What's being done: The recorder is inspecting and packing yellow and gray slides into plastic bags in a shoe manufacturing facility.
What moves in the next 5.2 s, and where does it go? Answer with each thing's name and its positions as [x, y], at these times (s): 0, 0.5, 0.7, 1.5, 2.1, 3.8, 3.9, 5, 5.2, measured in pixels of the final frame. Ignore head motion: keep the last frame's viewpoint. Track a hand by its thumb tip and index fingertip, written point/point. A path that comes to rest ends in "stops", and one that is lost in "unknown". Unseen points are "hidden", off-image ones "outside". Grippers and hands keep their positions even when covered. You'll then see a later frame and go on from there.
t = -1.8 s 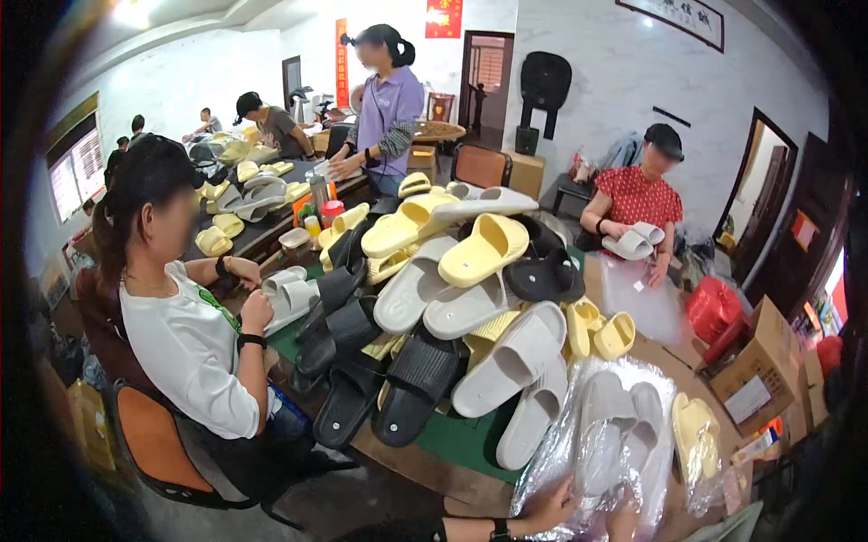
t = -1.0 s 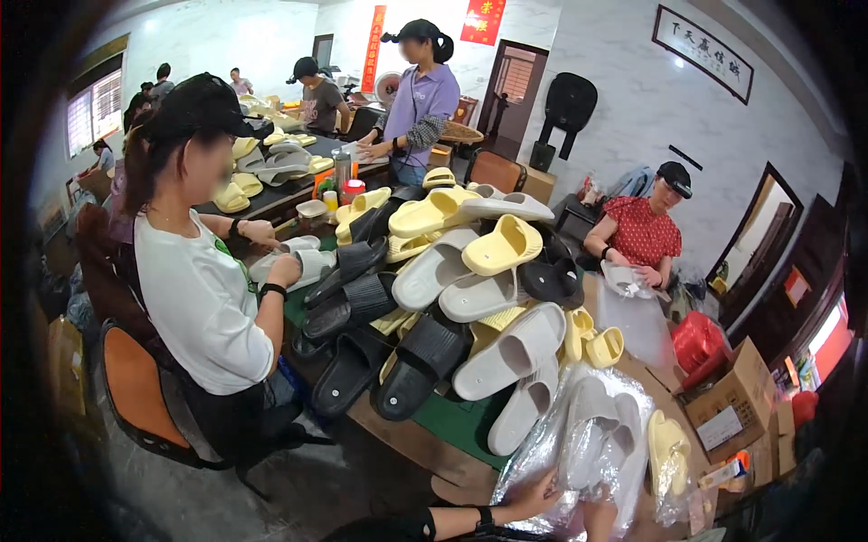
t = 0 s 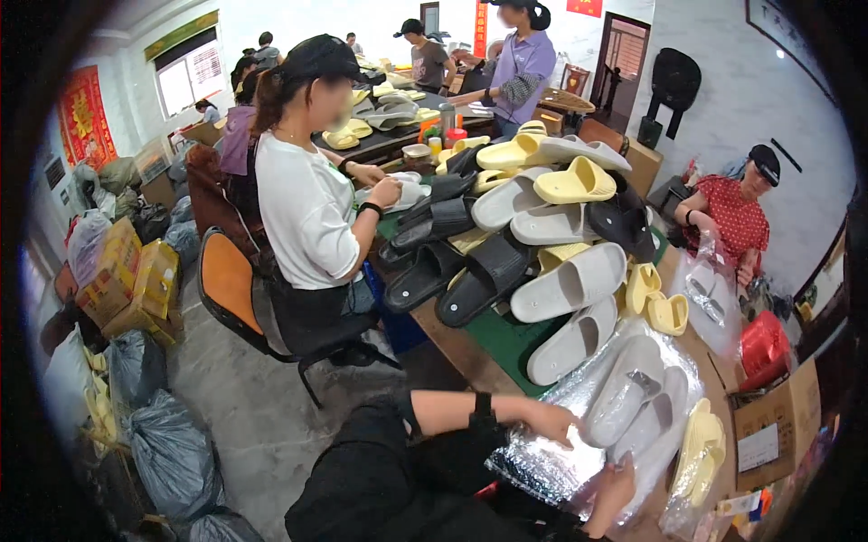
pair of gray slides in a clear bag: [637, 404] [642, 408] [638, 406] [639, 402] [634, 409] [617, 423] [616, 421] [621, 410] [625, 414]
left hand: [572, 445]/[592, 422] [553, 186]/[521, 156] [532, 188]/[500, 161] [557, 397]/[567, 384] [572, 436]/[578, 429] [483, 303]/[492, 289] [455, 255]/[459, 241] [570, 202]/[538, 143] [596, 195]/[564, 147]
right hand: [612, 470]/[630, 457] [611, 473]/[635, 460] [601, 467]/[632, 455] [613, 433]/[613, 426] [643, 440]/[623, 438] [598, 473]/[616, 445] [598, 474]/[616, 446] [587, 476]/[611, 440] [590, 477]/[616, 440]

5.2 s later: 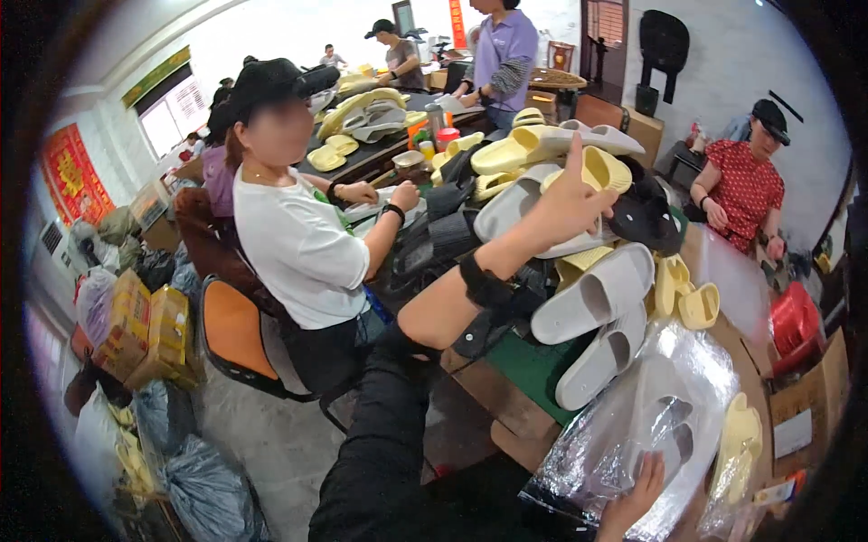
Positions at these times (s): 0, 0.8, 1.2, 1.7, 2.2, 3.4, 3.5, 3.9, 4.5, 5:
pair of gray slides in a clear bag: [659, 423] [689, 416] [776, 411] [760, 432] [769, 439] [758, 443] stops
pair of yellow slides: [599, 171] [599, 171] [599, 171] [599, 171] [599, 171] [565, 160] [565, 142] [601, 145] [718, 382] [675, 428]
left hand: [613, 200]/[566, 142] [593, 494]/[626, 474] [592, 500]/[621, 474] [594, 499]/[623, 477] [597, 496]/[625, 476] [521, 165]/[526, 165] [509, 153]/[522, 152] [540, 146]/[552, 145] [666, 420]/[670, 384] [640, 491]/[664, 462]
right hand: [626, 494]/[651, 456] [688, 489]/[712, 470] [749, 464]/[779, 445] [733, 463]/[750, 440] [743, 496]/[769, 476] [591, 458]/[612, 442] [592, 456]/[613, 440] [591, 458]/[611, 441] [593, 454]/[614, 438] [576, 453]/[598, 437]

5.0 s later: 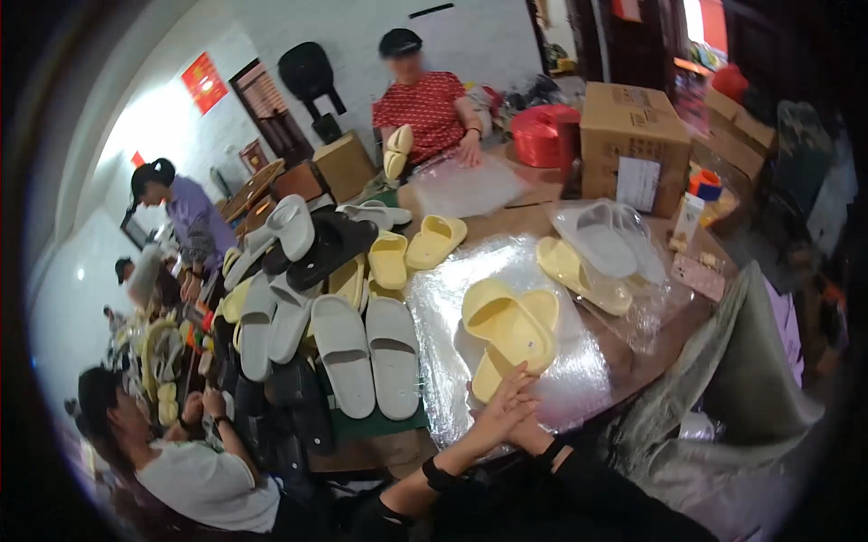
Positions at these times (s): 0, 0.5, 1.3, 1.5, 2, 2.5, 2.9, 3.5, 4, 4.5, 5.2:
pair of yellow slides: [511, 332] [512, 339] [519, 326] [520, 326] [522, 319] [522, 319] [518, 320] [539, 304] [549, 323] [535, 323] [526, 327]
left hand: [532, 402]/[526, 364] [493, 434]/[495, 419] [516, 429]/[511, 413] [520, 427]/[515, 410] [522, 427]/[518, 411] [523, 426]/[518, 411] [524, 426]/[519, 410] [518, 426]/[514, 400] [512, 404]/[498, 384] [499, 378]/[492, 367] [505, 406]/[505, 391]
right hand: [489, 418]/[489, 392] [485, 424]/[481, 401] [523, 326]/[518, 305] [531, 321]/[525, 304] [548, 311]/[538, 295] [515, 328]/[522, 291] [511, 302]/[521, 297] [544, 276]/[556, 277] [553, 318]/[562, 317] [544, 319]/[552, 315] [517, 330]/[523, 311]

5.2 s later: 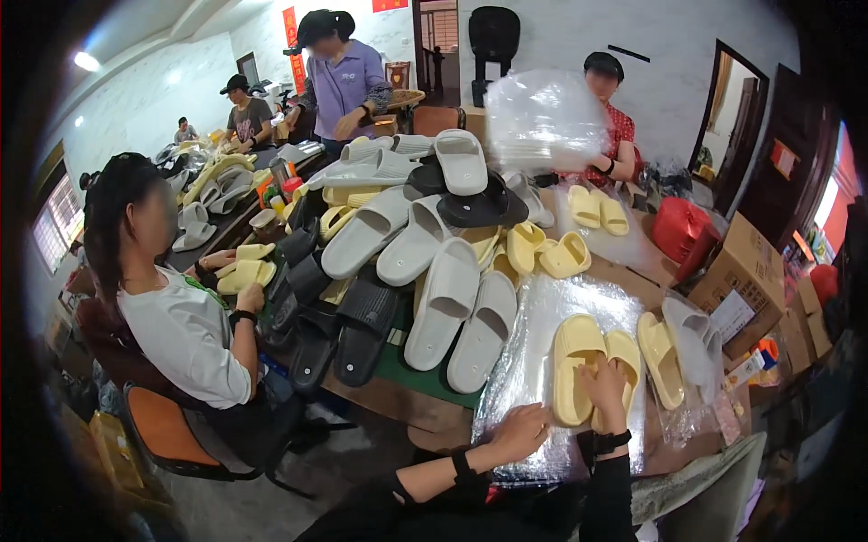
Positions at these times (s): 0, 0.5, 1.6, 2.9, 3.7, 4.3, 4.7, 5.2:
pair of yellow slides: [594, 371] [600, 423] [570, 496] [554, 487] [597, 446] [601, 392] [615, 378] [594, 379]
clear plastic bag: [559, 366] [559, 366] [559, 366] [585, 363] [567, 361] [572, 369] [584, 379] [577, 379]
left hand: [545, 427]/[552, 415] [549, 437]/[560, 418] [535, 416]/[551, 396] [533, 413]/[540, 400] [570, 432]/[589, 407] [577, 470]/[610, 441] [570, 521]/[610, 487] [563, 413]/[567, 406]
right hand: [585, 369]/[598, 357] [608, 452]/[606, 421] [603, 523]/[581, 499] [577, 521]/[562, 494] [581, 470]/[589, 451] [585, 428]/[592, 418] [601, 397]/[615, 385] [576, 407]/[594, 390]

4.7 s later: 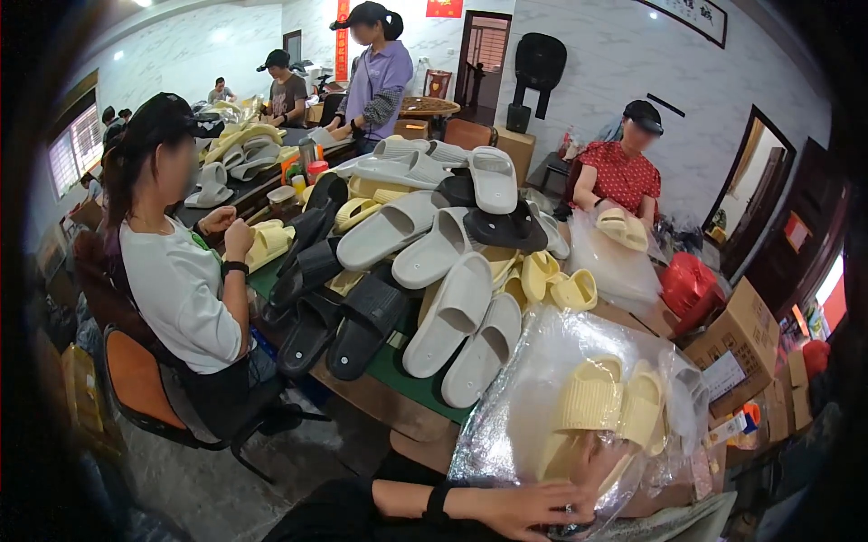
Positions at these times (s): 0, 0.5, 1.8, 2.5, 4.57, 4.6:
pair of yellow slides: [606, 417] [585, 414] [563, 398] [566, 396] [703, 391] [705, 390]
clear plastic bag: [576, 413] [567, 412] [563, 410] [562, 417] [700, 412] [701, 413]
left hand: outside/[586, 520] [549, 443]/[553, 437] [530, 449]/[537, 452] [536, 461]/[547, 449] [464, 361]/[473, 355] [456, 351]/[464, 342]
right hand: [589, 433]/[604, 424] [563, 440]/[582, 425] [570, 454]/[588, 437] [546, 460]/[551, 449] [699, 433]/[696, 423] [696, 434]/[694, 424]

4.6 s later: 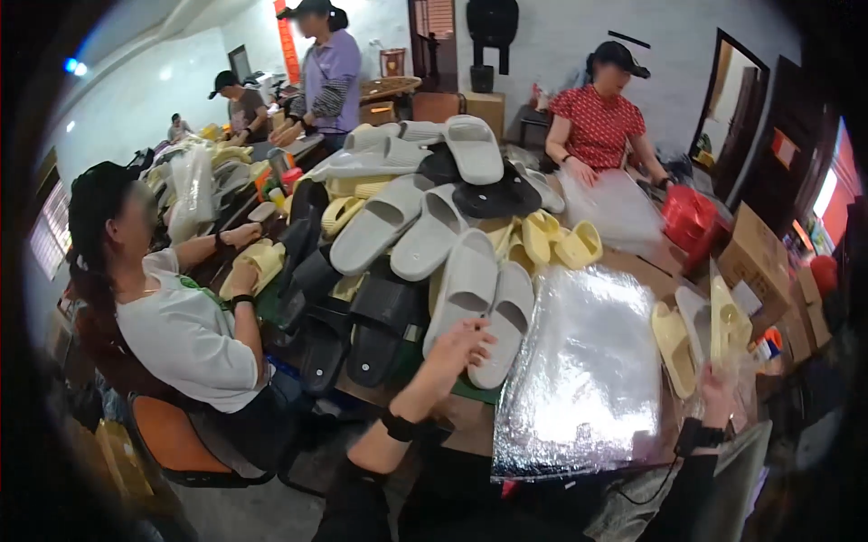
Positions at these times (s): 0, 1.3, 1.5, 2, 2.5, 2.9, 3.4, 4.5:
pair of yellow slides: [728, 327] [735, 347] stops
clear plastic bag: [728, 350] [735, 370] stops
left hand: [479, 336]/[485, 325] [429, 220]/[430, 207] [409, 228]/[410, 215] [438, 223]/[431, 200] [423, 276]/[410, 245] [382, 331]/[370, 302] [340, 312]/[322, 288] [337, 296]/[325, 279]
right hand: [727, 371]/[723, 361] [561, 417]/[585, 393] unknown

